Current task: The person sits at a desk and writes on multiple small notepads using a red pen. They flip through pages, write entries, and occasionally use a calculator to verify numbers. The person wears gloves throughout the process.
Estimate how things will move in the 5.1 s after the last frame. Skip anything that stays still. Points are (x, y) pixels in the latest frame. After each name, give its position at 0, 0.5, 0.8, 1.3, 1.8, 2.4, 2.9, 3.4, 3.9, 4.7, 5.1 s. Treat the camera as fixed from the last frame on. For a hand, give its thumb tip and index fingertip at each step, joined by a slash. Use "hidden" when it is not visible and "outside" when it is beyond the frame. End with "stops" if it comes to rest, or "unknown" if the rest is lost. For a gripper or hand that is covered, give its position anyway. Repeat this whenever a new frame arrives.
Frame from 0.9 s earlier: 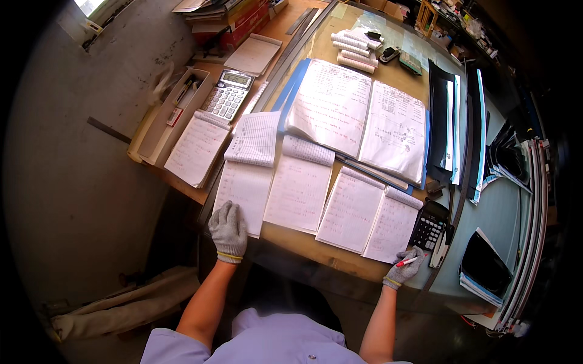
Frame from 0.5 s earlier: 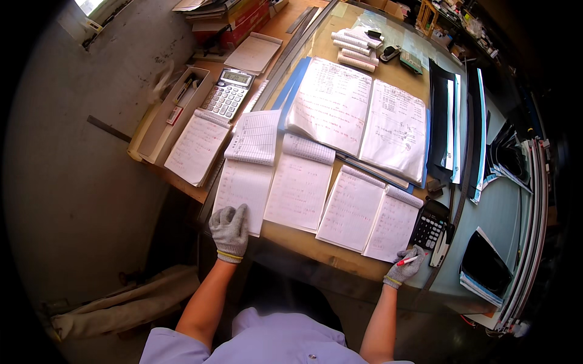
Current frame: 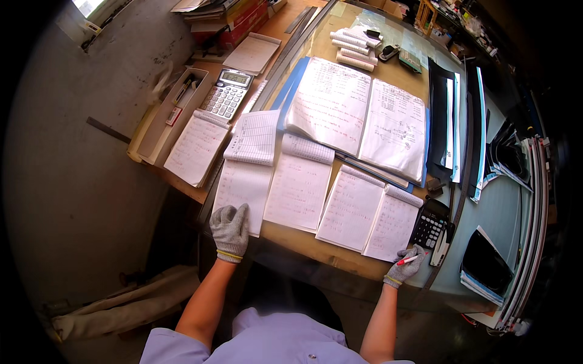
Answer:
red and white pen: (407, 260) (409, 261) (408, 260) (409, 261) (409, 261) (407, 260) (416, 274) (406, 266) stops
left hand: (246, 219)/(245, 207) (231, 222)/(229, 210) (228, 222)/(228, 209) (231, 218)/(232, 208) (229, 223)/(229, 215) (234, 222)/(234, 216) (271, 239)/(275, 225) (369, 277)/(383, 256) (367, 276)/(382, 255) (366, 246)/(373, 242) (342, 231)/(352, 230)
right hand: (415, 250)/(415, 245) (417, 250)/(414, 245) (416, 250)/(414, 245) (416, 249)/(414, 245) (416, 250)/(414, 245) (414, 250)/(415, 245) (417, 263)/(416, 254) (399, 251)/(399, 251) (397, 250)/(396, 251) (402, 268)/(397, 247) (380, 252)/(377, 222)

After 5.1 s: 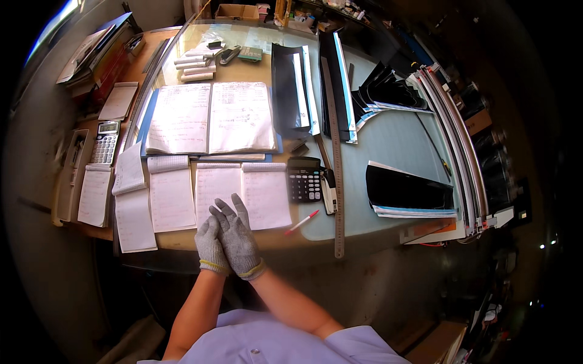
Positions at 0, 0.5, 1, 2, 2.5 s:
left hand: (212, 215)/(224, 212) (217, 212)/(223, 220) (212, 226)/(214, 225) (158, 233)/(170, 239) (184, 221)/(181, 233)
right hand: (241, 217)/(234, 195) (260, 226)/(242, 201) (249, 250)/(221, 227) (163, 241)/(179, 218) (158, 239)/(162, 230)

